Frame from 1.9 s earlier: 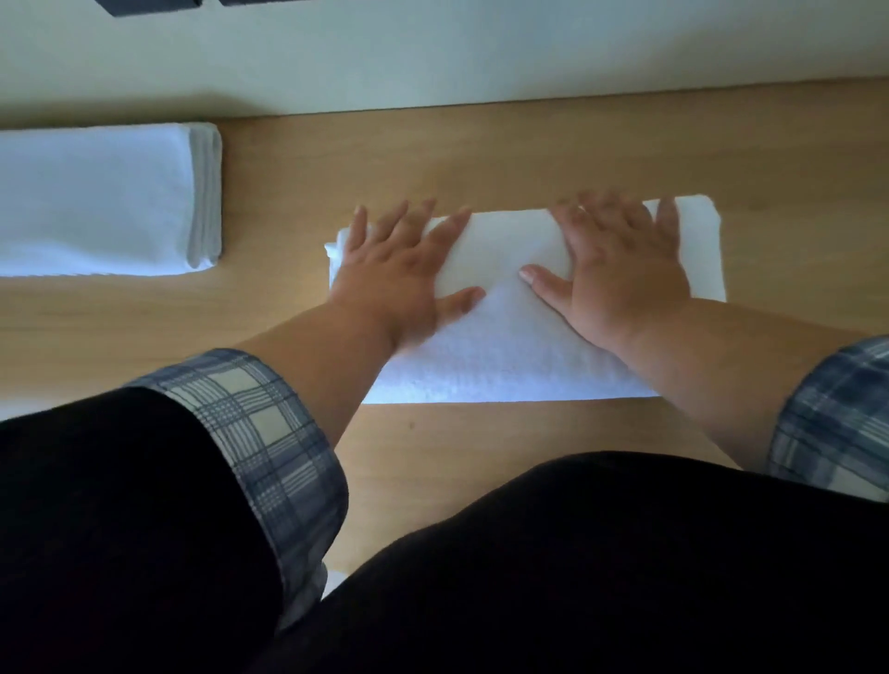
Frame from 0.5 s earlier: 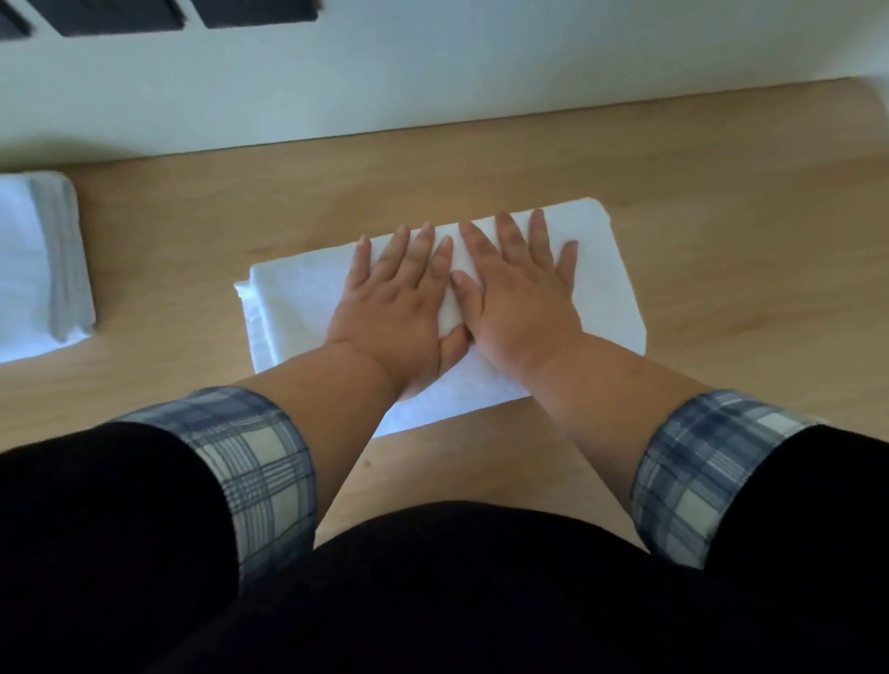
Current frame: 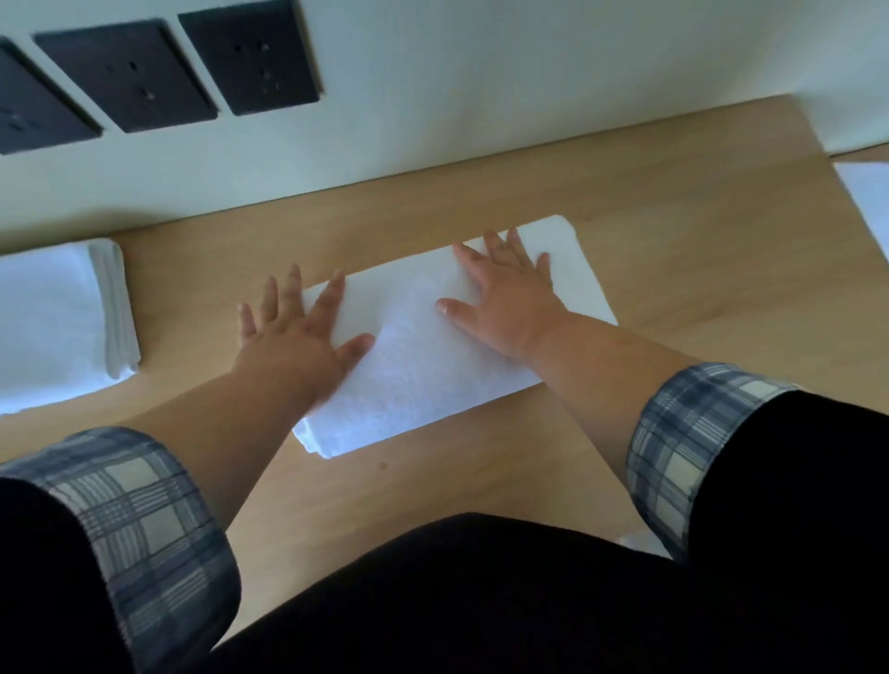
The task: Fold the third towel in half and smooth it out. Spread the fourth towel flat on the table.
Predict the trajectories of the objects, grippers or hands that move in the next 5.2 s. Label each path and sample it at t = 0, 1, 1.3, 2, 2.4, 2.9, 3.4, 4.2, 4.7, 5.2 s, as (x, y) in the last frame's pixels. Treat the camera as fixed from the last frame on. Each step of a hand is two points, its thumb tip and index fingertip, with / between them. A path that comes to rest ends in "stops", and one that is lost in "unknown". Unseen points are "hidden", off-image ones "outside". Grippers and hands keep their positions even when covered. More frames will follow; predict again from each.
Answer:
thick folded white towel: (433, 338) (430, 390) (301, 478) outside outside outside outside outside stops
left hand: (366, 331)/(333, 271) (290, 452)/(297, 461) (68, 650)/(122, 597) outside outside outside outside outside outside outside
right hand: (442, 297)/(460, 240) (555, 325)/(538, 335) (445, 408)/(434, 393) outside/(3, 590) outside outside outside/(16, 283) outside outside outside/(156, 302)

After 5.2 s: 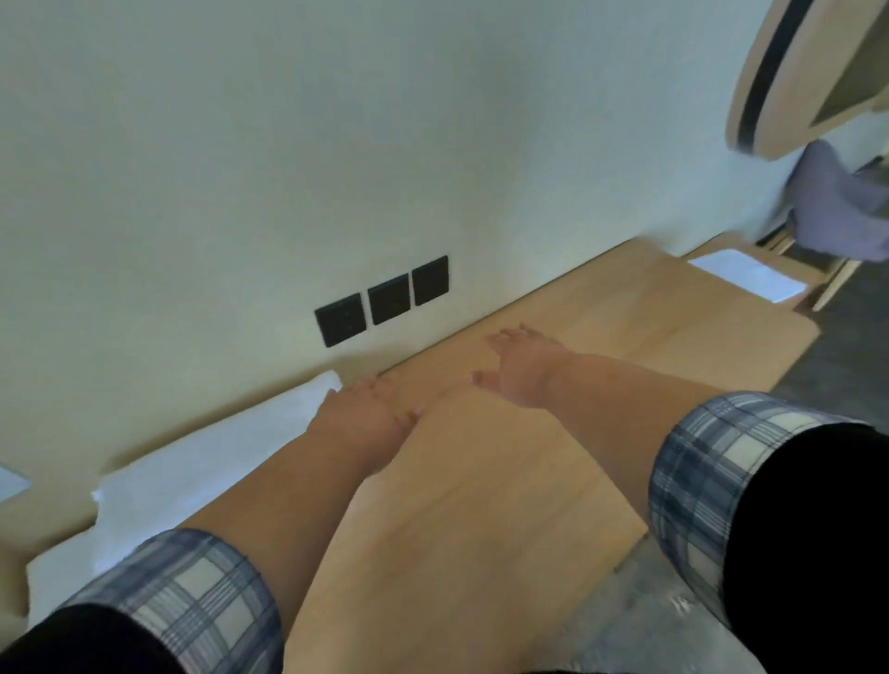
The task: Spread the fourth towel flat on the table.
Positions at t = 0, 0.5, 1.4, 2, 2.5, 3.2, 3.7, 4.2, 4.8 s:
white towel embossed U Hotel: (750, 274) (750, 274) (750, 274) (750, 274) (750, 274) (750, 274) (750, 274) (716, 265) (770, 246)
left hand: (420, 401)/(393, 375) (840, 443)/(759, 390) outside outside/(888, 274) (846, 264)/(814, 256) (714, 294)/(695, 282) (692, 299)/(674, 290) (693, 300)/(675, 291) (734, 265)/(721, 265)
right hand: (465, 371)/(488, 329) outside outside outside outside/(883, 245) (737, 278)/(727, 270) (677, 270)/(673, 258) (682, 265)/(690, 268) (753, 260)/(761, 257)

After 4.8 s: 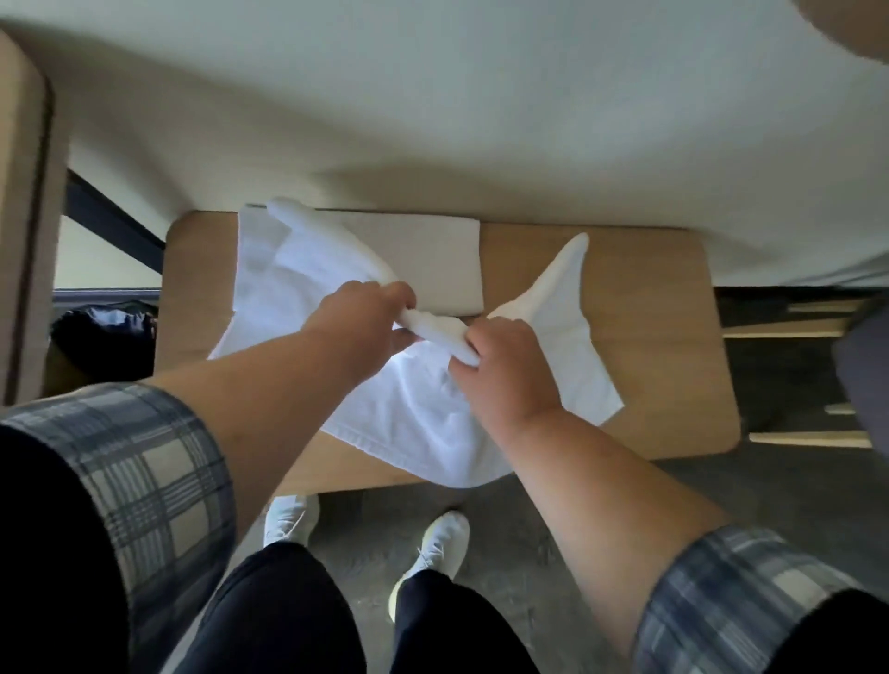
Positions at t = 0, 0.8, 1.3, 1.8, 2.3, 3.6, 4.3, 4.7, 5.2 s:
white towel embossed U Hotel: (424, 375) hidden hidden hidden hidden hidden outside outside outside
right hand: (454, 357)/(471, 366) (370, 499)/(340, 284) unknown

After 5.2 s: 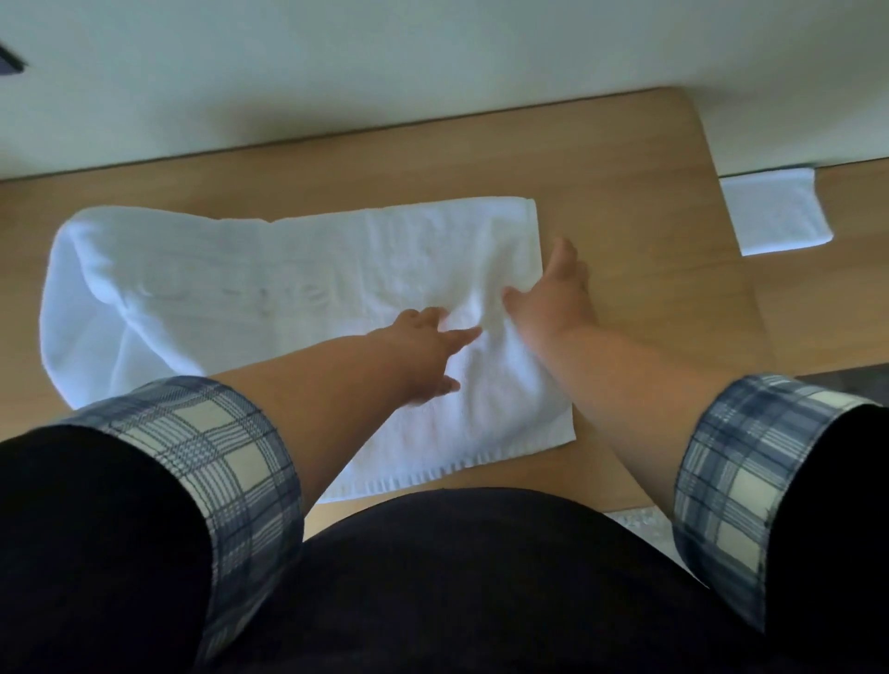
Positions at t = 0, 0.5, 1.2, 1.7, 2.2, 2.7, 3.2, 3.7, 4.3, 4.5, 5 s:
white towel embossed U Hotel: (313, 320) (313, 320) (251, 347) (119, 417) (184, 382) (198, 389) (240, 319) (274, 343) stops
left hand: (456, 380)/(476, 318) (284, 356)/(276, 296) (69, 343)/(66, 332) outside outside/(4, 372) outside outside outside (54, 403)/(61, 352) (27, 506)/(33, 447) outside
right hand: (507, 287)/(556, 238) (428, 327)/(423, 312) (117, 401)/(125, 377) outside outside outside outside/(28, 430) (75, 504)/(73, 446) (107, 516)/(80, 452) (113, 515)/(74, 457) (132, 567)/(126, 509)

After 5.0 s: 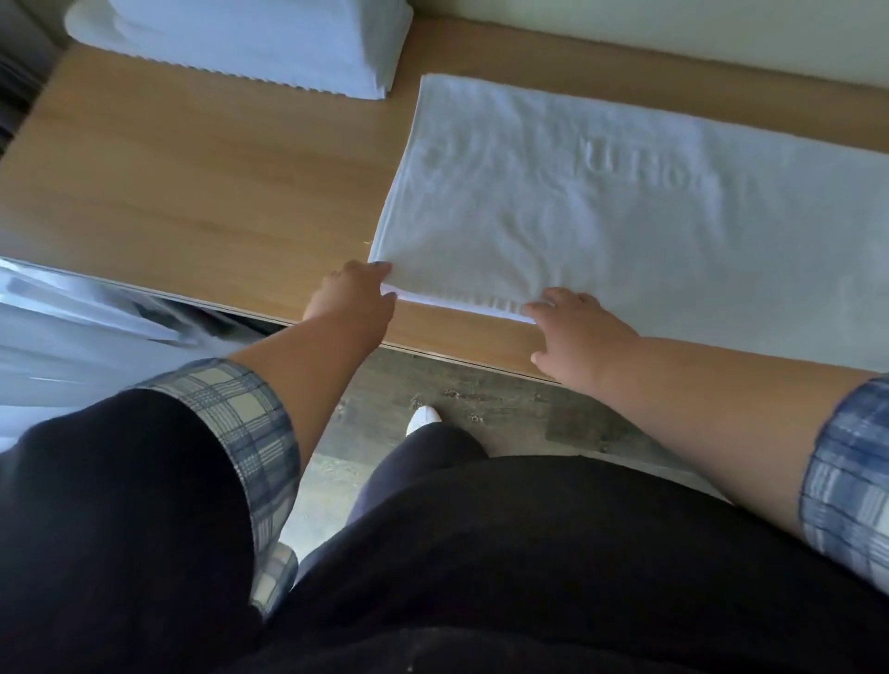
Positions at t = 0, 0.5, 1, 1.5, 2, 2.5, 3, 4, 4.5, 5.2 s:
white towel embossed U Hotel: (646, 229) (630, 222) (619, 236) (619, 236) (619, 236) (619, 236) (619, 236) (688, 239) (713, 215) (713, 215)
left hand: (381, 288)/(381, 254) (380, 258)/(376, 273) (471, 194)/(482, 152) (462, 204)/(474, 164) (431, 300)/(459, 229) (564, 298)/(591, 267) (756, 341)/(758, 317) (856, 395)/(888, 316) outside/(887, 357) outside
right hand: (536, 352)/(527, 305) (452, 292)/(461, 267) (452, 254)/(472, 212) (443, 267)/(471, 214) (478, 276)/(492, 215) (613, 323)/(612, 317) (817, 354)/(805, 328) outside outside outside

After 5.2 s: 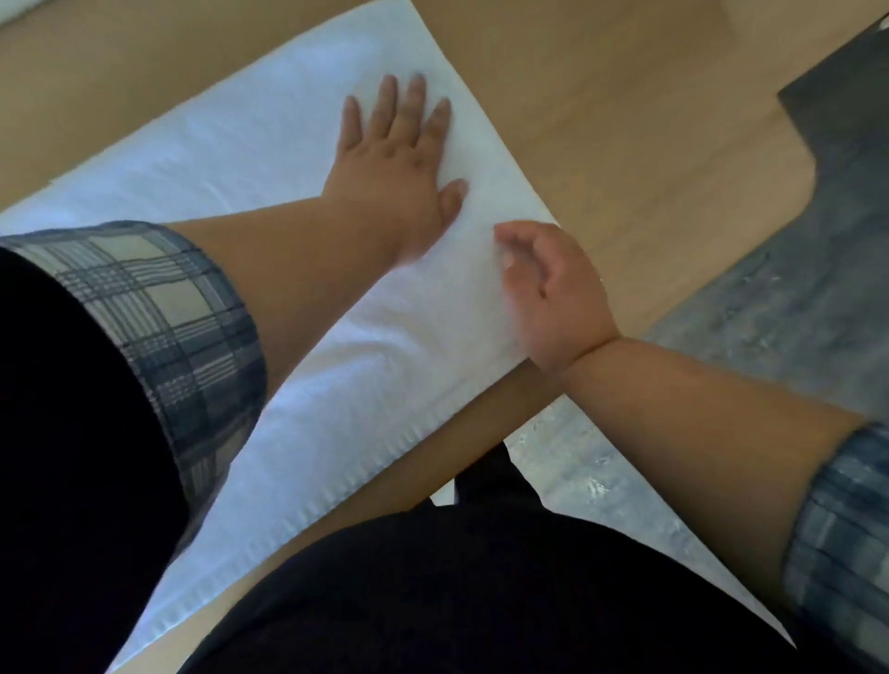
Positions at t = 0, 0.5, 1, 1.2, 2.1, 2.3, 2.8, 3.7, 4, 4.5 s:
left hand: (461, 179)/(438, 102) (453, 333)/(455, 323) (392, 322)/(377, 251) (389, 316)/(371, 241) (344, 181)/(333, 97) (412, 161)/(410, 78) (343, 283)/(322, 215) (282, 459)/(206, 415) (205, 476)/(115, 448) outside
right hand: (507, 254)/(496, 229) (400, 165)/(364, 122) (500, 264)/(549, 206) (406, 260)/(430, 193) (369, 280)/(413, 203) (372, 278)/(408, 200) (376, 284)/(408, 204) (311, 328)/(300, 251) (147, 420)/(96, 390) (19, 545)/outside

